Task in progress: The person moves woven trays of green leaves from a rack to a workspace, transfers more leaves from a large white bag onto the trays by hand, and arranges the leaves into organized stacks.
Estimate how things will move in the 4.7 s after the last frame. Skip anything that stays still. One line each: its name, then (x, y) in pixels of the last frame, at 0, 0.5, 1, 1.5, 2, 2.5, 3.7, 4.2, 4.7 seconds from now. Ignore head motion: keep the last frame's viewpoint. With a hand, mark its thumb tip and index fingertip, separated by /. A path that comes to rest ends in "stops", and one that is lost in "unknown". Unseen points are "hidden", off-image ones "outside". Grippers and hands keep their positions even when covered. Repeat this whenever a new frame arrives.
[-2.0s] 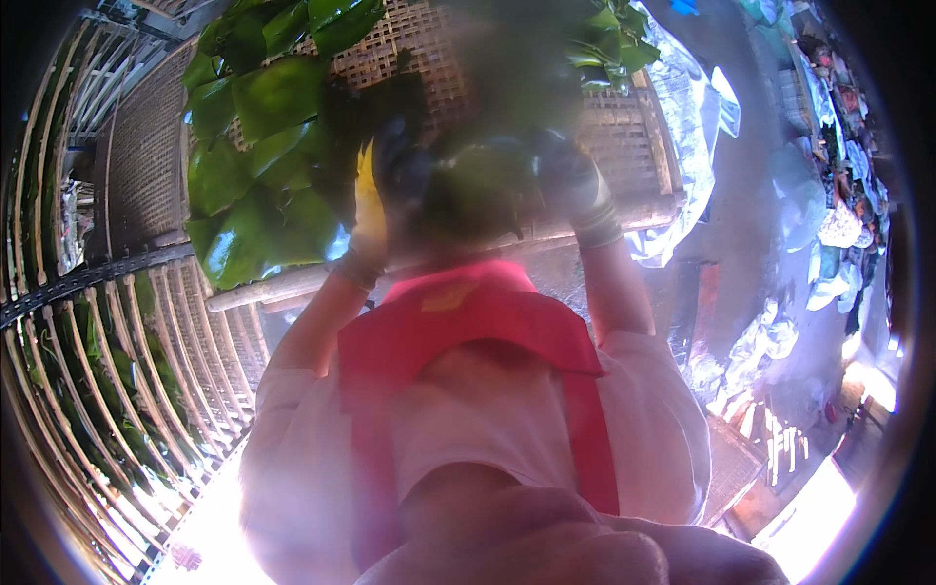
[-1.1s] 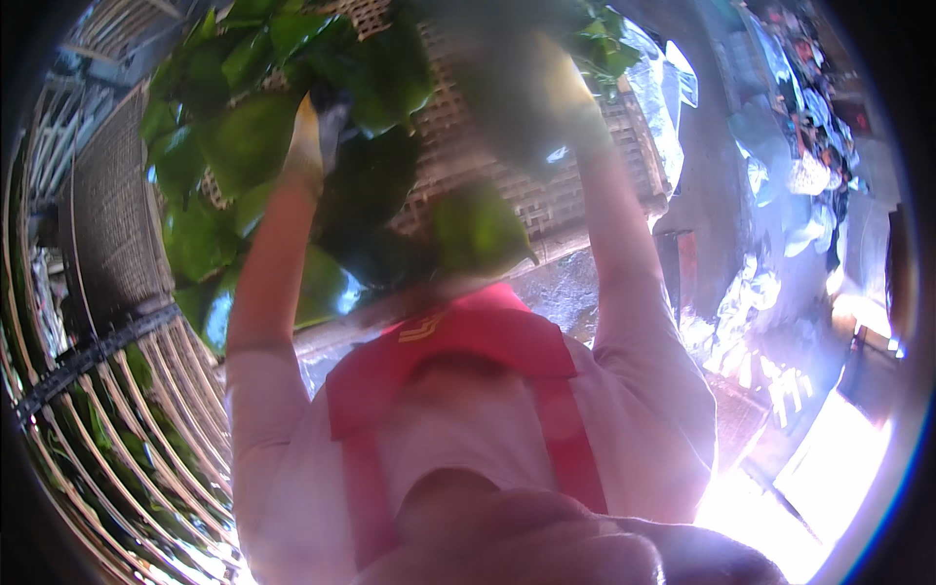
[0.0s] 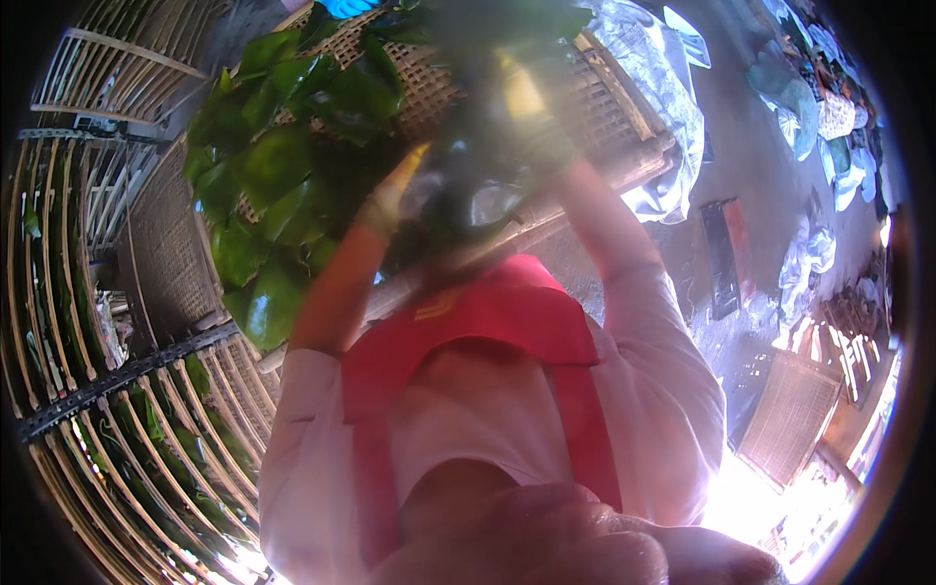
dark green leaf: (475, 183) (442, 175) (420, 138) stops
broad green leaf: hidden hidden hidden hidden hidden (485, 18) (529, 146) (524, 149) (490, 165)
left hand: (443, 159)/(454, 146) (391, 150)/(405, 123) (401, 146)/(407, 132) (395, 176)/(394, 152) (479, 172)/(478, 150) (463, 192)/(483, 164) (534, 93)/(542, 82) (508, 156)/(504, 139) (456, 185)/(441, 146)
right hand: (476, 70)/(472, 64) (488, 170)/(468, 144) (466, 102)/(458, 92) (516, 53)/(505, 39) (495, 42)/(491, 41) (479, 38)/(477, 37) (593, 108)/(562, 97) (575, 106)/(552, 101) (487, 99)/(474, 79)

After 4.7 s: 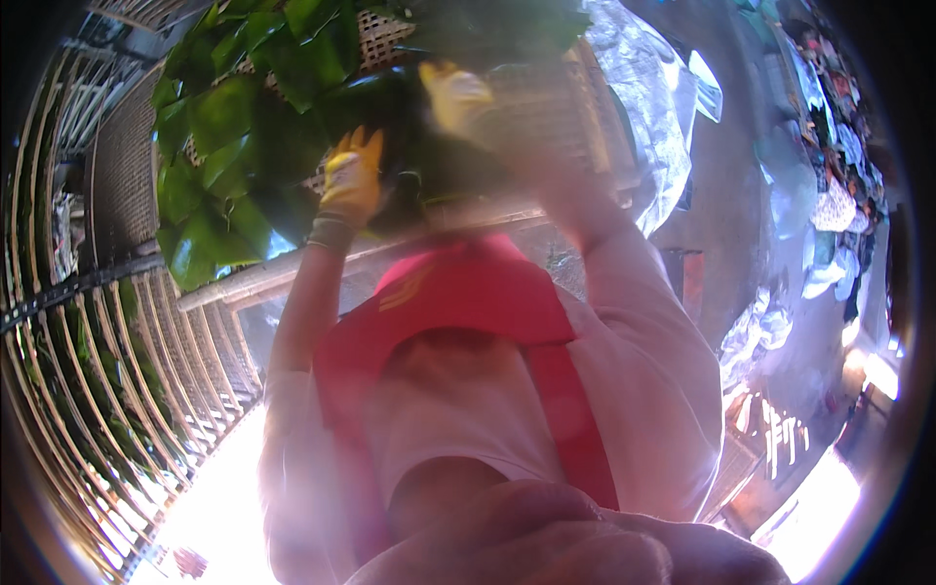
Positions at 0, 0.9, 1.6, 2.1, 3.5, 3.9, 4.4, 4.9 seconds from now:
woven bamboo tray: (366, 102) (358, 102) (336, 79) (300, 105) (235, 133) stops
broad green leaf: (446, 154) (263, 206) stops
left hand: (381, 173)/(373, 131) (316, 292)/(328, 275) (288, 255)/(312, 247) (275, 258)/(277, 248) (278, 118)/(282, 92) (411, 125)/(422, 105) (295, 112)/(291, 83) (255, 71)/(267, 51)
right hand: (436, 91)/(430, 67) (593, 86)/(590, 73) (584, 131)/(582, 138) (522, 123)/(505, 124) (403, 71)/(394, 54) (388, 59)/(368, 40) (423, 84)/(403, 55) (516, 61)/(508, 27)

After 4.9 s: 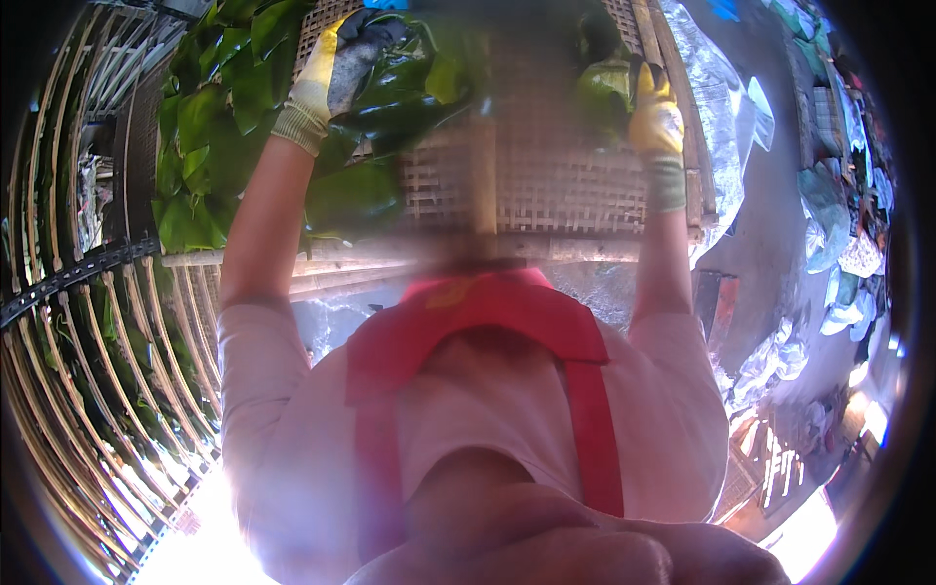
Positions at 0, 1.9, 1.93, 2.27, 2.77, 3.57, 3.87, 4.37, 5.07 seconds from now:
shiny curled green leaf: hidden (431, 175) (433, 176) (396, 144) (365, 197) (425, 179) (465, 163) stops
left hand: (375, 39)/(391, 18) (372, 137)/(401, 115) (372, 138)/(400, 116) (340, 130)/(378, 111) (306, 199)/(317, 170) (383, 226)/(383, 194) (434, 247)/(421, 213) (356, 252)/(349, 224) (396, 216)/(399, 171)
right hand: (647, 97)/(647, 61) (425, 159)/(402, 134) (420, 157)/(399, 128) (482, 124)/(486, 84) (488, 149)/(500, 112) (469, 151)/(439, 124) (458, 93)/(444, 71) (419, 83)/(407, 64) (585, 86)/(581, 69)

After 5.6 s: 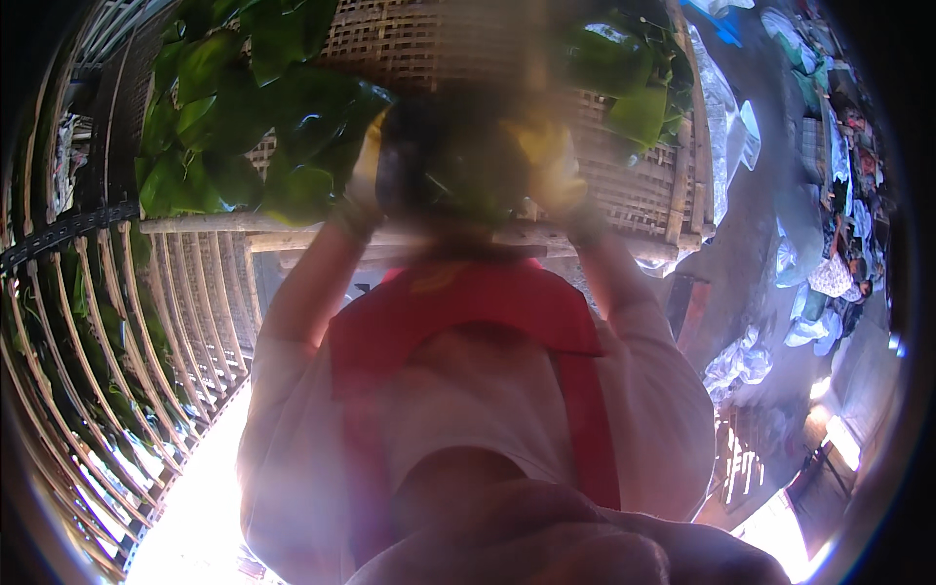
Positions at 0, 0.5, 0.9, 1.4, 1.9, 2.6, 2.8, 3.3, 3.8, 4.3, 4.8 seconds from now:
wide green leaf: (465, 161) (437, 128) (484, 145) (484, 145) hidden hidden hidden hidden hidden hidden hidden
bunch of green leaves: hidden hidden hidden (645, 104) (536, 136) (457, 137) (435, 99) (381, 69) (362, 76) (351, 26) (368, 52)
left hand: (416, 133)/(430, 101) (400, 63)/(422, 46) (407, 73)/(436, 52) (449, 67)/(470, 54) (498, 69)/(528, 66) (427, 113)/(449, 79) (377, 86)/(389, 62) (313, 62)/(327, 38) (351, 98)/(342, 66) (327, 54)/(324, 41) (343, 63)/(341, 29)
right hand: (498, 149)/(488, 123) (466, 127)/(455, 92) (570, 118)/(591, 87) (671, 114)/(673, 103) (558, 123)/(572, 99) (504, 131)/(502, 99) (497, 58)/(497, 31) (424, 49)/(414, 22) (390, 59)/(382, 38) outside (410, 46)/(404, 32)

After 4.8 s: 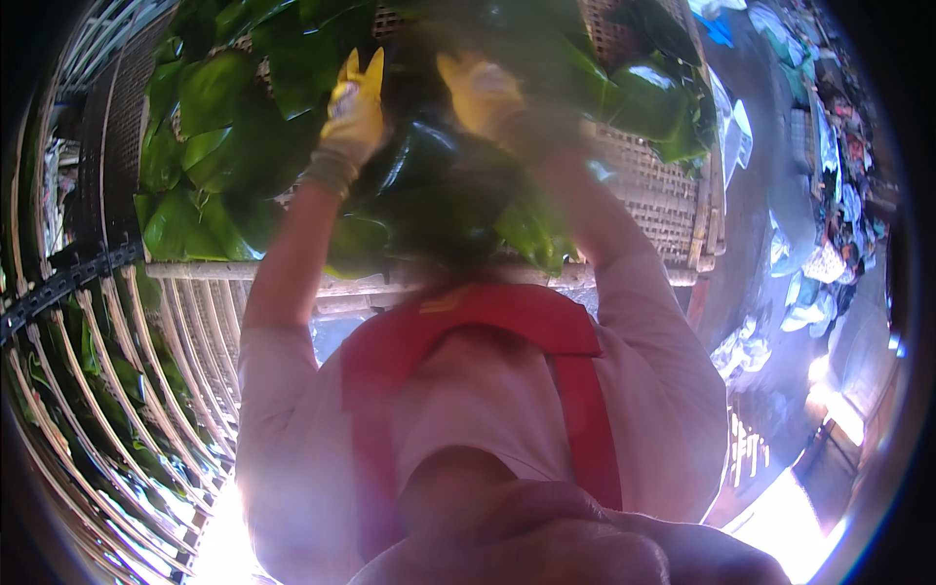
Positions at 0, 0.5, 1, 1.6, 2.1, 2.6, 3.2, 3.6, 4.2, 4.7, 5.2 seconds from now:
woven bamboo tray: (351, 102) (351, 102) (351, 102) (378, 100) (335, 110) (336, 93) (280, 61) (269, 53) (269, 55) (213, 55) (109, 114)
bunch of green leaves: (424, 88) (447, 68) (447, 68) hidden hidden hidden hidden hidden hidden hidden hidden
left hand: (384, 94)/(384, 55) (364, 84)/(387, 57) (390, 97)/(407, 74) (356, 276)/(349, 253) (218, 259)/(226, 250) (245, 240)/(234, 222) (130, 270)/(133, 244) (103, 247)/(109, 232) (138, 233)/(137, 219) (127, 238)/(128, 237) (186, 309)/(181, 287)
right hand: (461, 80)/(453, 64) (501, 139)/(478, 107) (531, 87)/(524, 59) (598, 146)/(591, 126) (596, 212)/(588, 197) (574, 264)/(603, 218) (657, 174)/(685, 146) (654, 157)/(684, 133) (609, 232)/(650, 205) (427, 157)/(419, 100) (141, 153)/(137, 152)

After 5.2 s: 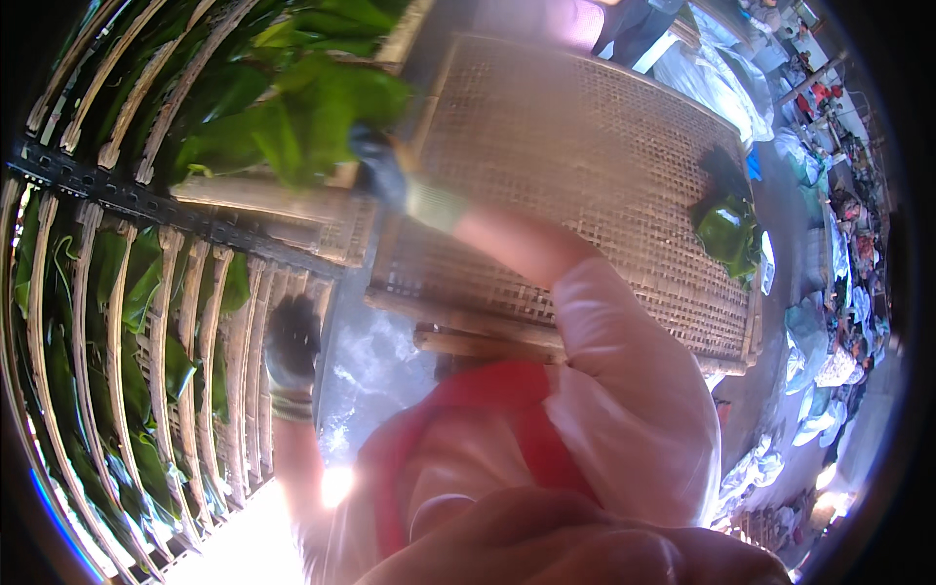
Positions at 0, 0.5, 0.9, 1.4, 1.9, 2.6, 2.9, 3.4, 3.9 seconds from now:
small round green leaf: (727, 231) (727, 231) (729, 233) (736, 248) (500, 254) (596, 261) stops
large green leaf: hidden hidden hidden (720, 206) (720, 206) (695, 199) (702, 203) (726, 210) (621, 222)
left hand: (304, 320)/(302, 296) (334, 346)/(339, 331) (535, 275)/(548, 255) (646, 238)/(643, 211) (394, 229)/(408, 225) (595, 254)/(594, 234) (672, 194)/(661, 173) (700, 167)/(702, 179) (606, 171)/(617, 163)
right hand: (361, 133)/(357, 129) (309, 176)/(316, 177) (741, 231)/(749, 230) (698, 232)/(680, 222) (513, 234)/(502, 225) (727, 216)/(728, 222) (711, 222)/(710, 210) (729, 244)/(731, 228) (651, 216)/(627, 195)

